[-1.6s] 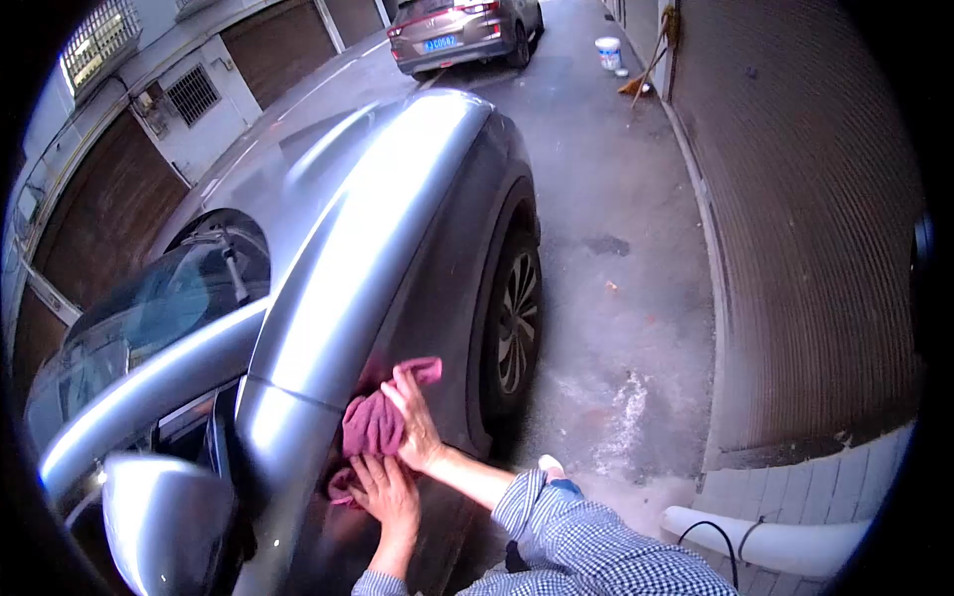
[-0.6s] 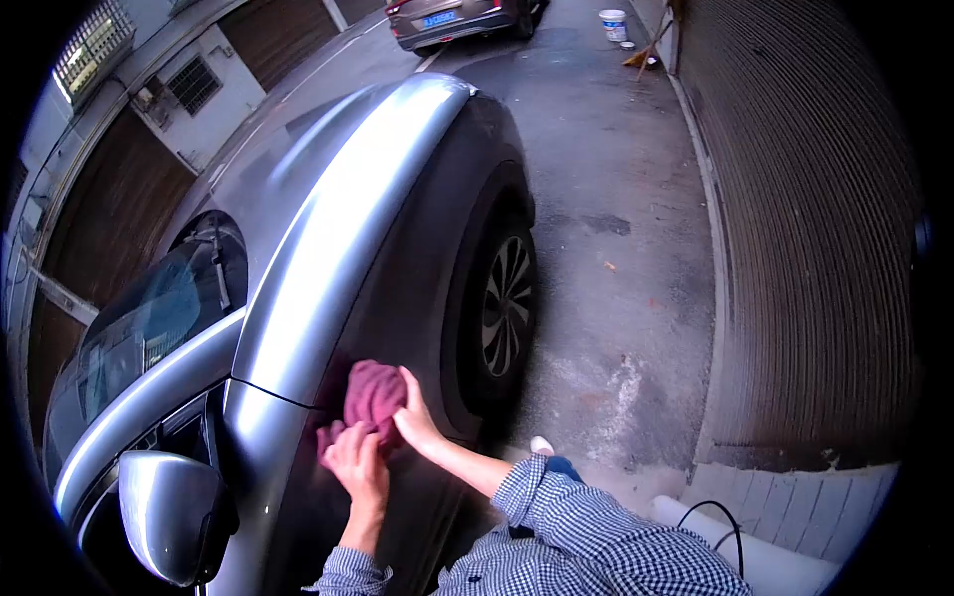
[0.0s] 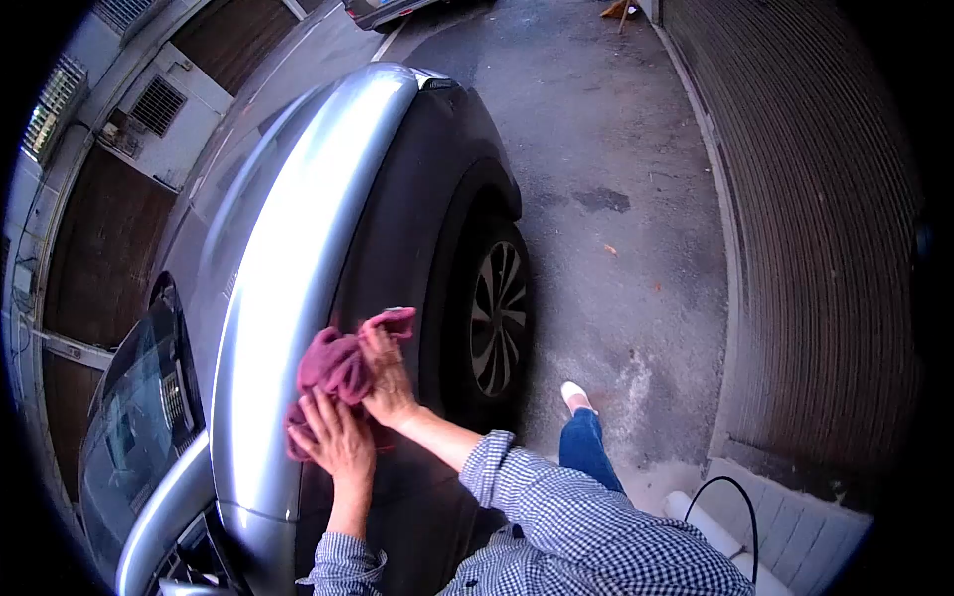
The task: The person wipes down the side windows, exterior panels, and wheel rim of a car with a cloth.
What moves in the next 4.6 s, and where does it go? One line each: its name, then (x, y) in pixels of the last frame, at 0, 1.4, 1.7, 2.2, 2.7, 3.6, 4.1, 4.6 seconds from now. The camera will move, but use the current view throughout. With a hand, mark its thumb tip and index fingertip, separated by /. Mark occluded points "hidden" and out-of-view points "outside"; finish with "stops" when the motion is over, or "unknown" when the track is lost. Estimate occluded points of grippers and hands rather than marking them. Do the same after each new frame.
pink cleaning cloth: (335, 367) (361, 317) (395, 166) (445, 178) (400, 166) (486, 128) (444, 110) (484, 153)
left hand: (355, 416)/(333, 399) (402, 371)/(383, 359) (431, 213)/(412, 193) (453, 213)/(450, 197) (434, 213)/(415, 193) (491, 143)/(488, 135) (463, 139)/(452, 129) (492, 154)/(487, 146)
right hand: (345, 379)/(357, 335) (377, 301)/(360, 267) (408, 153)/(399, 129) (447, 181)/(465, 162) (411, 155)/(404, 124) unknown

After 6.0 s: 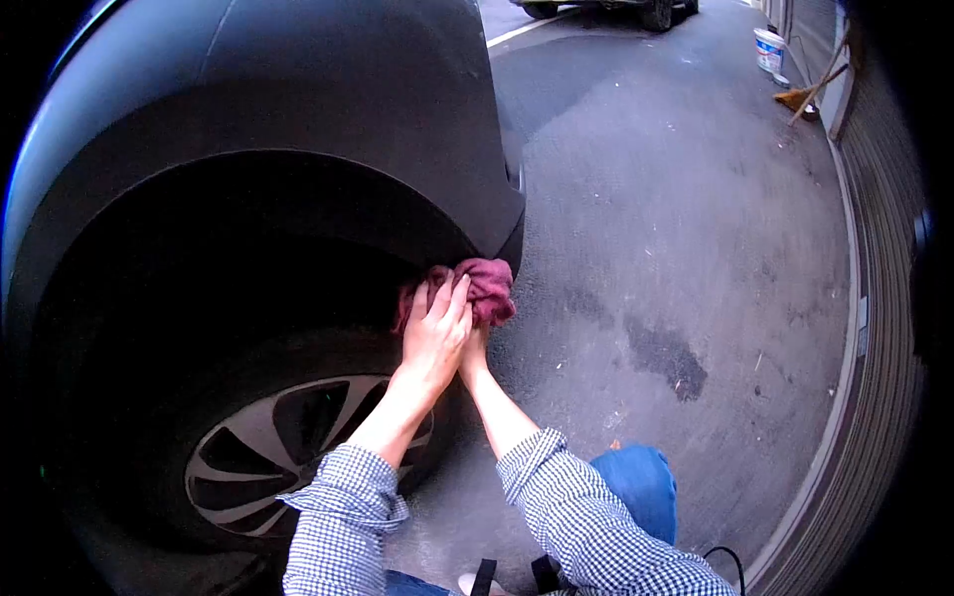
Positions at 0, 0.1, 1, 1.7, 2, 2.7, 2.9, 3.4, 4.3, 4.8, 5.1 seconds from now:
pink cleaning cloth: (477, 289) (472, 292) (444, 307) (315, 439) (240, 449) (264, 426) (227, 460) (272, 474) (302, 450) (336, 416) (342, 425)
left hand: (460, 321)/(463, 298) (458, 329)/(460, 306) (441, 390)/(439, 369) (321, 459)/(300, 451) (259, 474)/(230, 471) (270, 455)/(251, 441) (242, 477)/(220, 468) (285, 474)/(267, 474) (315, 444)/(305, 435) (357, 439)/(326, 422) (354, 437)/(337, 426)
right hand: (448, 310)/(465, 286) (447, 312)/(463, 285) (432, 349)/(431, 323) (338, 444)/(311, 425) (289, 457)/(248, 445) (304, 443)/(277, 423) (253, 478)/(226, 453) (292, 480)/(269, 478) (300, 476)/(278, 459) (360, 427)/(332, 415) (356, 438)/(329, 424)

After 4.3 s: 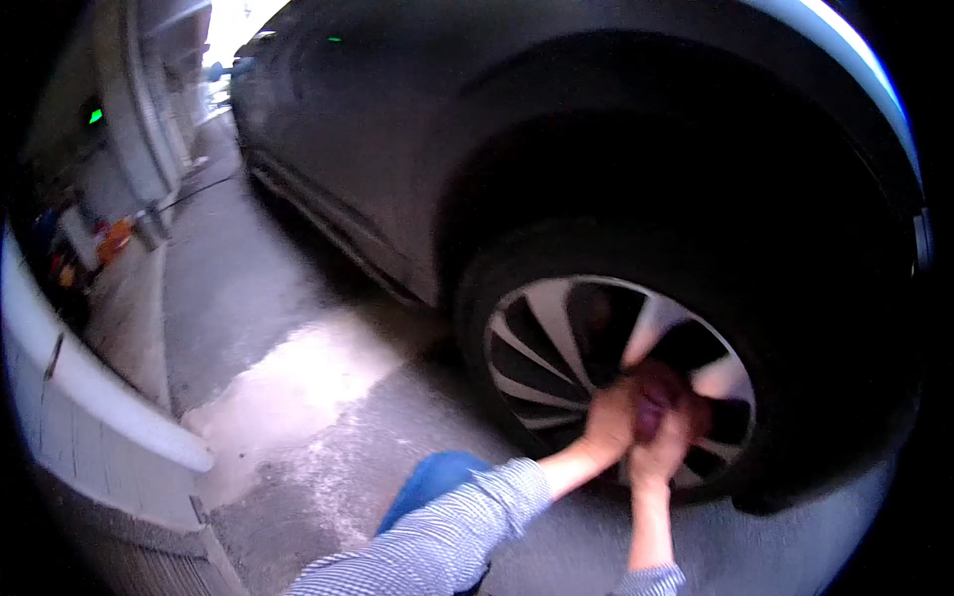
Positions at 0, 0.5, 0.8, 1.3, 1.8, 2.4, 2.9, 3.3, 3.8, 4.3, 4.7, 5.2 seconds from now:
pink cleaning cloth: (653, 399) (701, 430) (665, 423) (673, 453) (651, 437) (678, 477) (643, 439) (704, 465) (677, 471) (687, 459) (722, 437) (721, 403)
left hand: (645, 403)/(645, 387) (673, 449)/(687, 419) (648, 434)/(651, 412) (646, 465)/(652, 453) (625, 445)/(636, 425) (655, 482)/(665, 468) (635, 451)/(637, 436) (679, 480)/(694, 464) (655, 484)/(668, 473) (657, 468)/(673, 459) (699, 440)/(714, 425) (680, 410)/(699, 390)
right hand: (643, 413)/(660, 389) (696, 455)/(714, 432) (660, 442)/(678, 418) (669, 473)/(687, 457) (643, 446)/(664, 436) (660, 474)/(676, 466) (633, 458)/(657, 439) (682, 472)/(707, 470) (658, 479)/(676, 475) (683, 470)/(701, 469) (716, 454)/(741, 443) (726, 425)/(757, 407)

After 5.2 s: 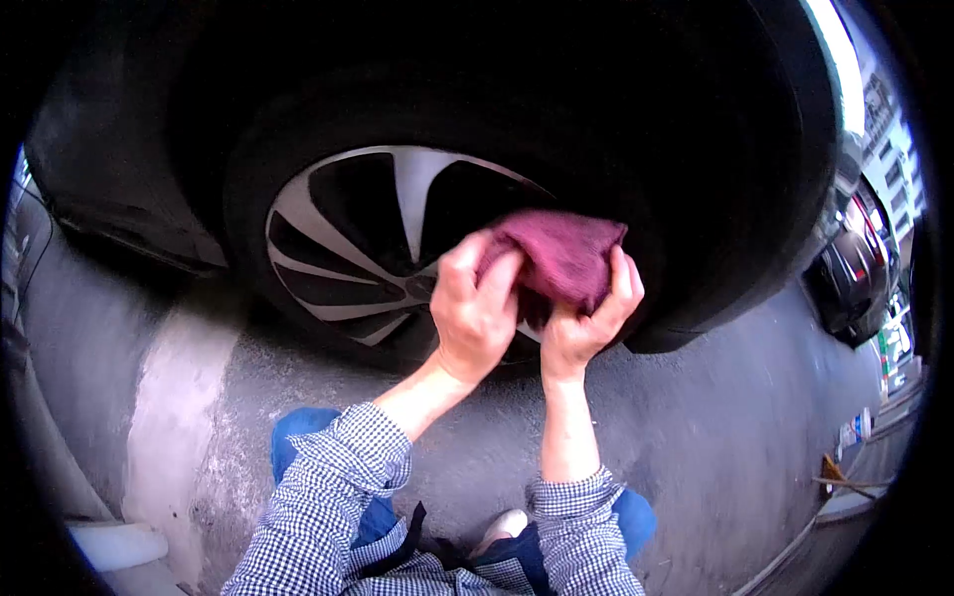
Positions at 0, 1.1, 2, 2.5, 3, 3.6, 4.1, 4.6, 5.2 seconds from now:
pink cleaning cloth: (558, 255) (378, 236) (340, 183) (347, 258) (319, 225) (301, 282) (361, 332) (306, 291) (331, 311)
left hand: (504, 279)/(516, 247) (366, 260)/(349, 237) (342, 204)/(314, 188) (349, 266)/(339, 263) (305, 241)/(290, 221) (318, 282)/(295, 274) (340, 350)/(336, 325) (317, 296)/(297, 282) (309, 317)/(306, 300)
right hand: (578, 280)/(612, 249) (403, 270)/(390, 236) (375, 223)/(362, 177) (368, 282)/(354, 251) (354, 258)/(338, 221) (317, 301)/(302, 273) (394, 346)/(379, 322) (325, 315)/(309, 293) (346, 332)/(339, 311)

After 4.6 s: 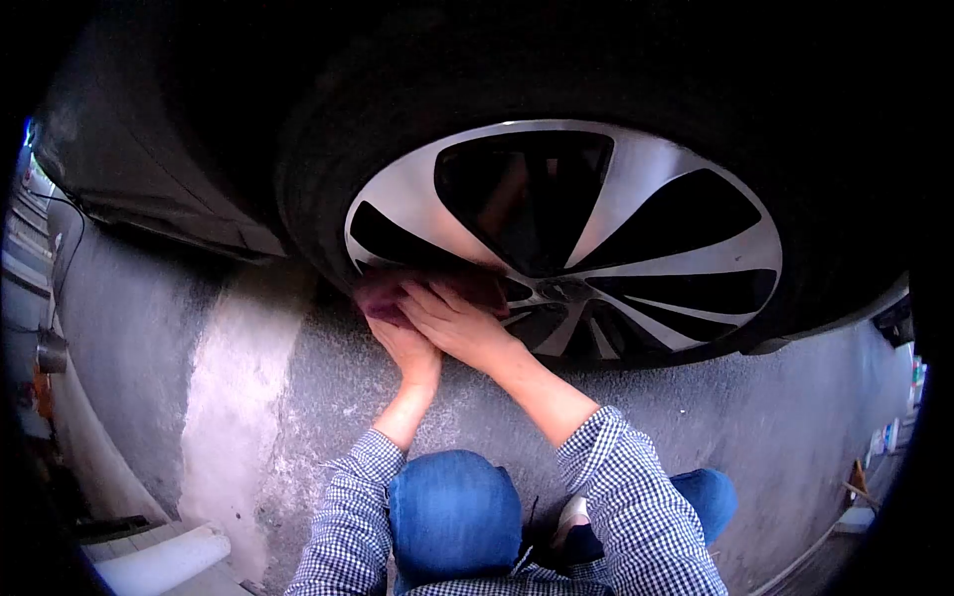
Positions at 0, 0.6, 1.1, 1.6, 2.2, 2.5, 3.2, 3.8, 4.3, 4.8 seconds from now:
pink cleaning cloth: (400, 295) (429, 313) (505, 332) (414, 321) (559, 350) (544, 342) (551, 342) (606, 334) (614, 353) (581, 325)
left hand: (416, 301)/(385, 282) (400, 320)/(395, 298) (499, 357)/(499, 332) (424, 336)/(415, 317) (522, 360)/(550, 331) (521, 352)/(523, 342) (538, 356)/(537, 329) (601, 346)/(594, 320) (596, 367)/(601, 340) (569, 354)/(570, 328)
right hand: (428, 326)/(405, 299) (450, 340)/(441, 314) (546, 355)/(529, 334) (443, 343)/(428, 318) (574, 369)/(582, 348) (547, 367)/(555, 348) (557, 368)/(570, 345) (609, 355)/(625, 333) (607, 372)/(622, 351) (587, 354)/(597, 328)

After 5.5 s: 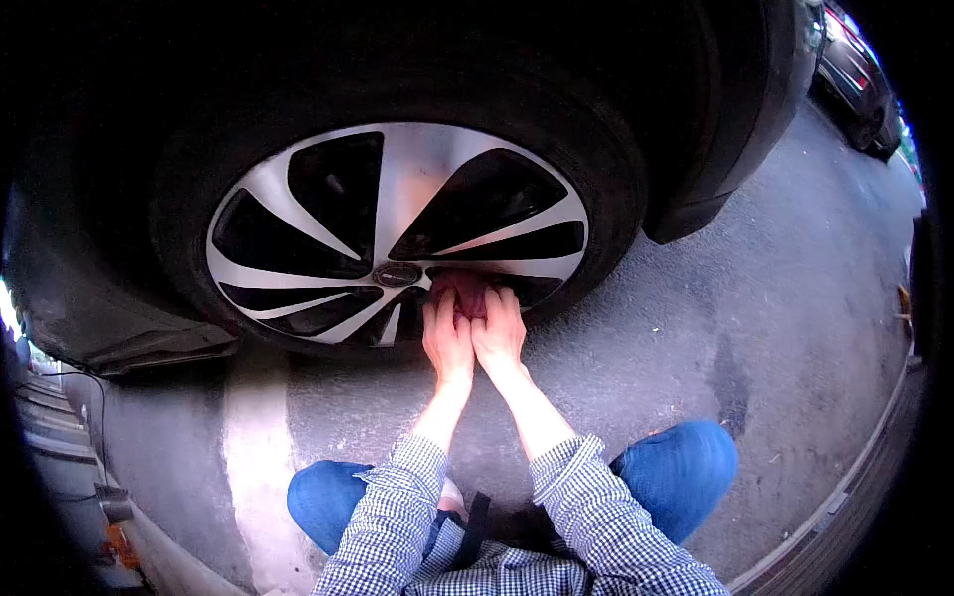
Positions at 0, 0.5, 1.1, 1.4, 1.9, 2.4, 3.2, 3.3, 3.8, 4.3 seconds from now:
pink cleaning cloth: (462, 292) (530, 308) (529, 232) (430, 290) (415, 326) (380, 289) (417, 335) (403, 334) (401, 329) (395, 327)
left hand: (459, 316)/(451, 291) (522, 327)/(523, 303) (502, 259)/(505, 232) (427, 318)/(406, 289) (425, 349)/(405, 327) (395, 301)/(373, 285) (437, 349)/(420, 336) (418, 352)/(399, 341) (419, 339)/(403, 329) (397, 346)/(378, 328)
right hand: (479, 314)/(485, 287) (532, 330)/(543, 303) (541, 257)/(563, 216) (456, 310)/(453, 268) (434, 341)/(427, 313) (395, 301)/(385, 279) (437, 344)/(423, 321) (429, 343)/(414, 320) (419, 336)/(403, 310) (403, 339)/(407, 312)

